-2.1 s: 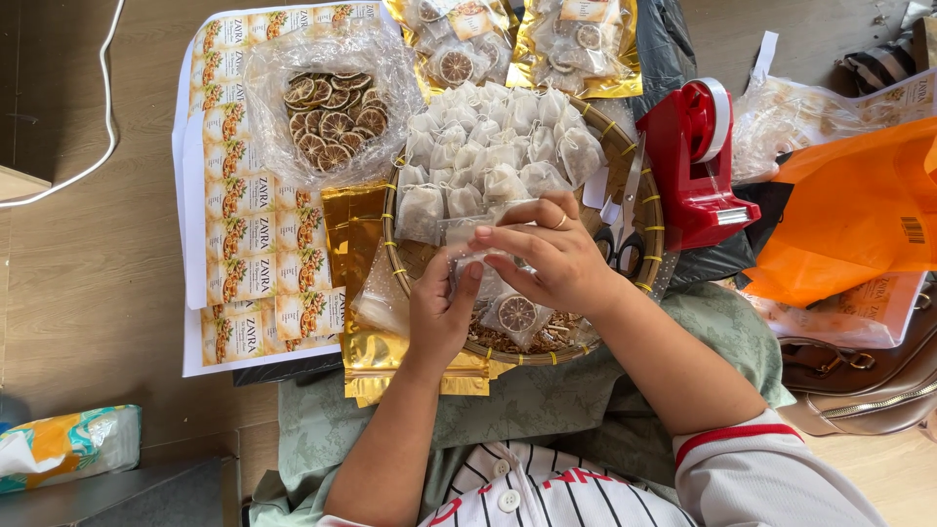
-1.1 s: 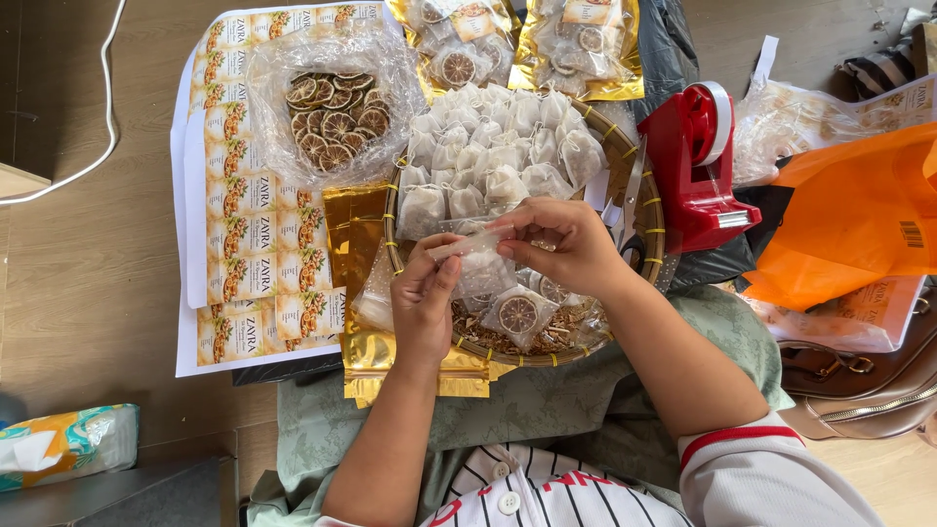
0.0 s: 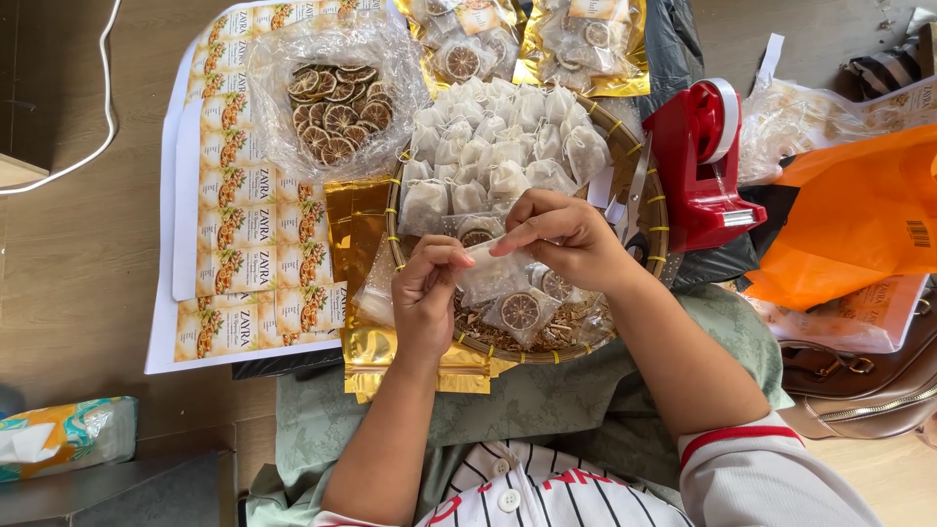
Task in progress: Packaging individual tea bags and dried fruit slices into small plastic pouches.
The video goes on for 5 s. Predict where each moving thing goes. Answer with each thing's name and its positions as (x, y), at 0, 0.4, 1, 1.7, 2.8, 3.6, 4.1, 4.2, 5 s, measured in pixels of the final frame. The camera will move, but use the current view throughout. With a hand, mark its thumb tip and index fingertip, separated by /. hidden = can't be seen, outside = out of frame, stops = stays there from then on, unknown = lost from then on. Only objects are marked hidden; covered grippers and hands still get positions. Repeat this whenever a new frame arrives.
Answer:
clear pouch packed with tea bag and citrus slice: (488, 266) (490, 263) (487, 260) (482, 256) (492, 248) (497, 222) (467, 234) (473, 234) (525, 185)
left hand: (463, 256)/(477, 267) (464, 258)/(475, 277) (468, 259)/(466, 275) (486, 266)/(459, 273) (468, 265)/(461, 258) (455, 254)/(447, 235) (471, 264)/(451, 223) (470, 259)/(463, 224) (509, 282)/(494, 251)
right hand: (517, 247)/(502, 251) (520, 242)/(502, 254) (513, 246)/(502, 253) (493, 264)/(494, 255) (531, 229)/(515, 214) (530, 213)/(535, 180) (495, 252)/(485, 236) (502, 243)/(503, 211) (535, 191)/(556, 139)

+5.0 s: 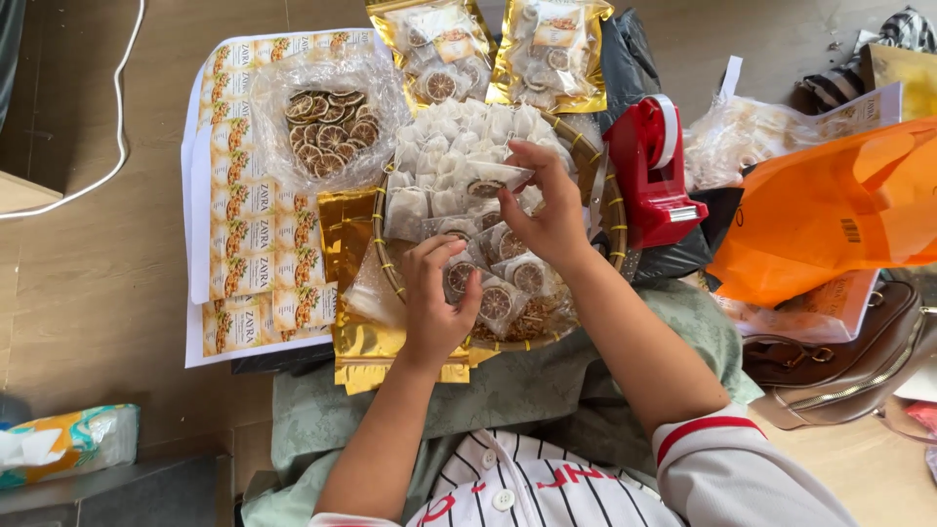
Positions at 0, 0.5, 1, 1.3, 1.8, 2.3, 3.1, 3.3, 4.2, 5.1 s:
clear pouch packed with tea bag and citrus slice: (490, 183) (507, 214) (541, 288) (544, 286) (540, 279) (537, 284) (531, 287) (533, 288) (526, 297) (526, 297)
clear pouch packed with tea bag and citrus slice: (495, 303) (492, 294) (491, 293) (480, 292) (482, 291) (482, 292) (479, 292) (481, 293) (475, 299) (475, 299)
left hand: (480, 270)/(465, 241) (511, 304)/(466, 264) (500, 314)/(484, 270) (480, 310)/(478, 269) (487, 311)/(486, 271) (477, 310)/(484, 275) (474, 309)/(477, 275) (473, 309)/(471, 278) (342, 298)/(343, 272) (348, 297)/(345, 291)
right hand: (501, 189)/(514, 141) (520, 219)/(536, 169) (558, 286)/(542, 258) (564, 285)/(546, 258) (554, 281)/(534, 255) (558, 286)/(535, 259) (544, 294)/(529, 258) (543, 298)/(528, 256) (548, 268)/(543, 245) (376, 278)/(359, 274)

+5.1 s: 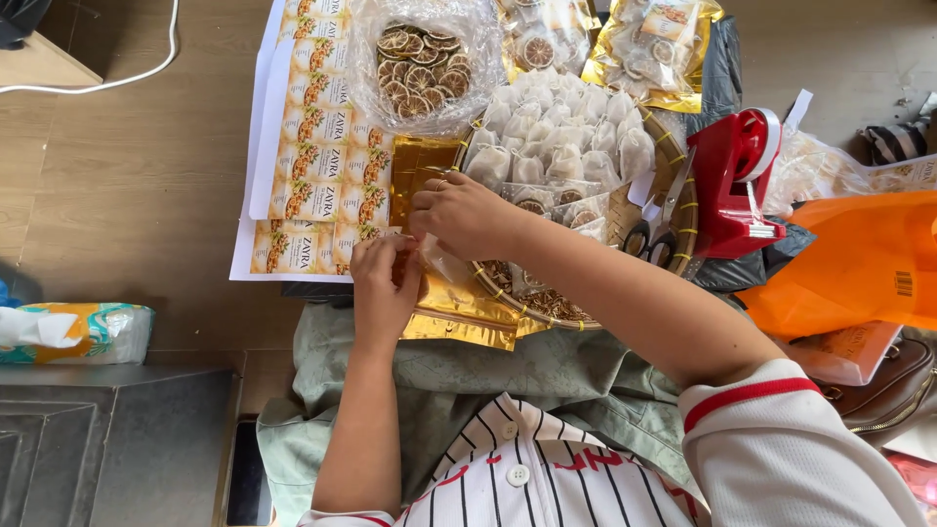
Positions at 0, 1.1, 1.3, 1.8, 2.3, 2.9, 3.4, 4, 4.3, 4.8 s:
small dotted translucent plastic pouch: (444, 258) (477, 221) (519, 232) (565, 202) (582, 209) (589, 215) (583, 218) (573, 220) (570, 227) (567, 233)
left hand: (419, 253)/(418, 246) (417, 261)/(432, 241) (448, 265)/(449, 231) (566, 201)/(554, 209) (570, 222)/(563, 221) (563, 227)/(594, 204) (572, 237)/(588, 188) (560, 245)/(569, 192) (562, 251)/(571, 195) (574, 260)/(577, 219)
right hand: (443, 240)/(429, 233) (482, 208)/(477, 160) (525, 214)/(531, 165) (580, 193)/(605, 172) (590, 206)/(600, 218) (593, 230)/(600, 233) (578, 235)/(582, 225) (584, 244)/(580, 244) (588, 252)/(575, 216) (595, 245)/(580, 231)

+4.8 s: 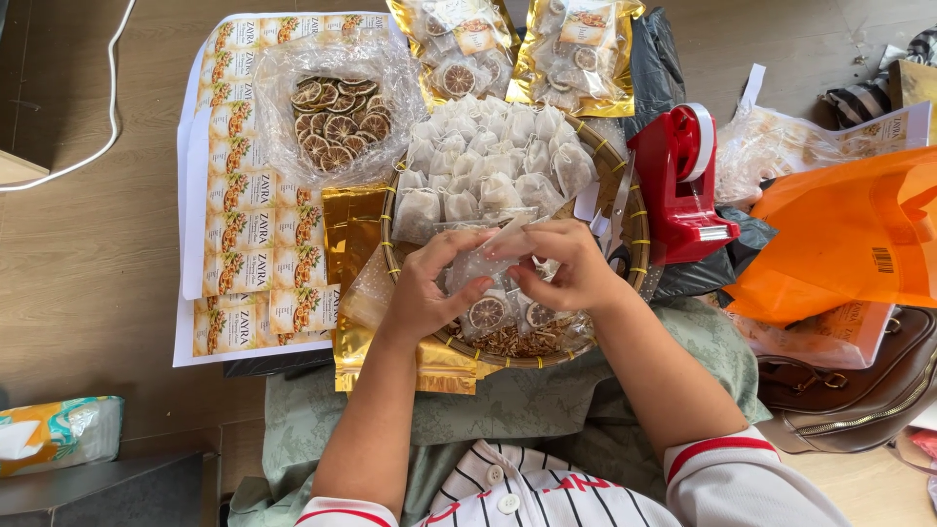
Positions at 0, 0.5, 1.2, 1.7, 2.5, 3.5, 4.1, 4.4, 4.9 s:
small dotted translucent plastic pouch: (480, 259) (438, 218) (440, 214) (448, 222) (456, 225) (473, 215) (476, 219) stops
white tea bag: hidden (533, 180) (503, 153) (485, 186) (457, 225) (463, 226) (464, 232) stops
left hand: (493, 285)/(492, 241) (460, 240)/(412, 190) (467, 238)/(419, 186) (477, 240)/(430, 183) (480, 241)/(433, 186) (473, 249)/(451, 207) (478, 251)/(458, 215) stops
right hand: (509, 267)/(489, 256) (533, 191)/(516, 158) (514, 153)/(520, 111) (503, 187)/(522, 160) (483, 236)/(477, 206) (491, 224)/(494, 200) (495, 239)/(499, 221) (491, 237)/(492, 227) (495, 225)/(494, 208)

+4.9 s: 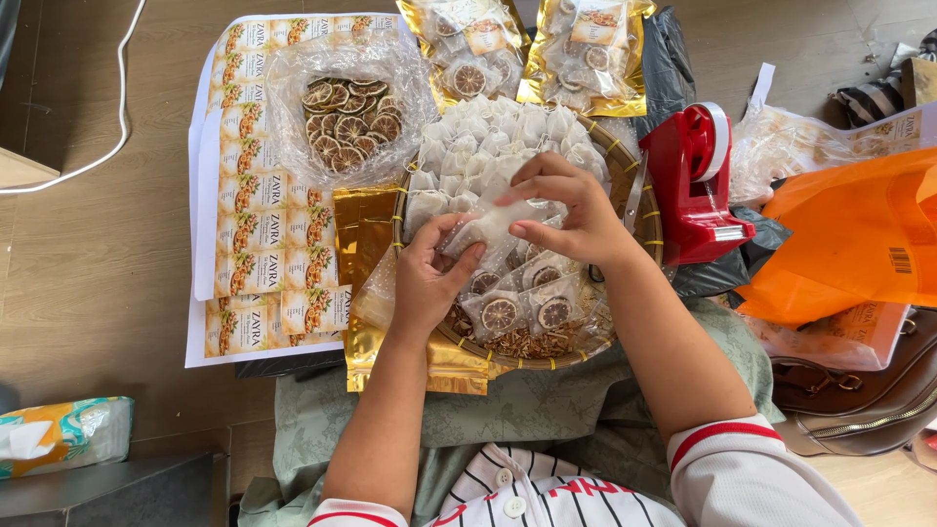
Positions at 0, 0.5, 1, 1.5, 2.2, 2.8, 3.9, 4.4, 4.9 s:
small dotted translucent plastic pouch: (488, 228) (489, 231) (495, 234) (479, 227) (480, 227) (485, 230) (485, 221) (439, 219) (306, 213)
white tea bag: (476, 237) (477, 240) (476, 243) (466, 236) (466, 237) (473, 243) (478, 237) (436, 228) (307, 217)
left hand: (486, 248)/(472, 222) (497, 257)/(478, 219) (495, 252)/(481, 220) (480, 245)/(470, 217) (483, 250)/(469, 220) (496, 258)/(475, 218) (508, 247)/(467, 200) (463, 241)/(419, 204) (337, 226)/(286, 203)
right hand: (507, 228)/(506, 210) (510, 239)/(507, 224) (498, 256)/(496, 235) (499, 241)/(496, 231) (509, 239)/(501, 213) (507, 241)/(501, 232) (494, 225)/(502, 217) (453, 170)/(438, 170) (367, 136)/(360, 135)

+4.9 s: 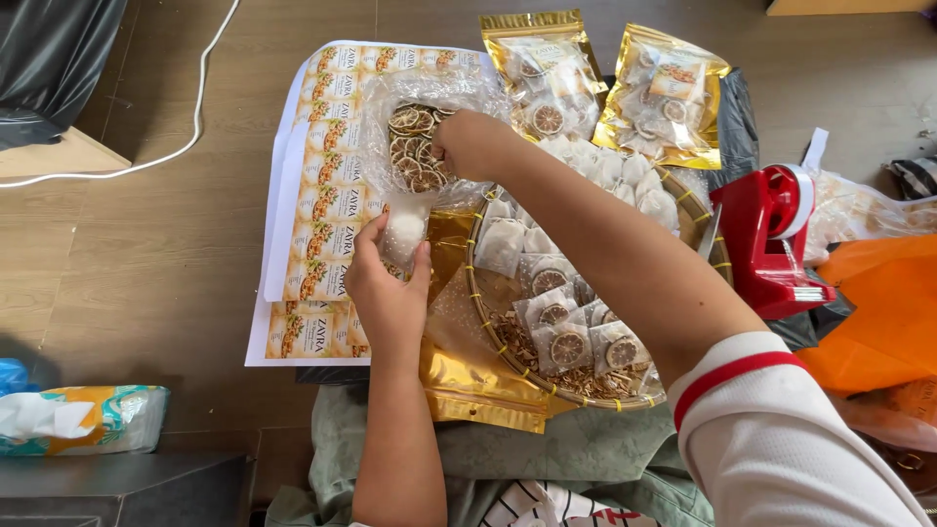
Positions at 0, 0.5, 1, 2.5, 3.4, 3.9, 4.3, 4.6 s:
small dotted translucent plastic pouch: (403, 230) (403, 232) (503, 251) (579, 268) (585, 266) stops
white tea bag: (403, 234) (403, 237) (499, 258) (569, 281) (575, 283) stops
dried citrus slice: hidden (432, 155) (549, 188) (582, 267) (589, 270) (585, 279) stops
left hand: (429, 246)/(386, 219) (426, 246)/(385, 220) (523, 273)/(487, 231) (597, 305)/(564, 245) (574, 305)/(567, 255) (578, 310)/(571, 257) (558, 292)/(563, 258) (561, 294)/(566, 259)
right hand: (447, 162)/(440, 160) (450, 165)/(436, 155) (570, 190)/(566, 177) (601, 274)/(598, 264) (613, 271)/(609, 259) (604, 283)/(599, 263) (608, 284)/(608, 267) (604, 284)/(605, 274)

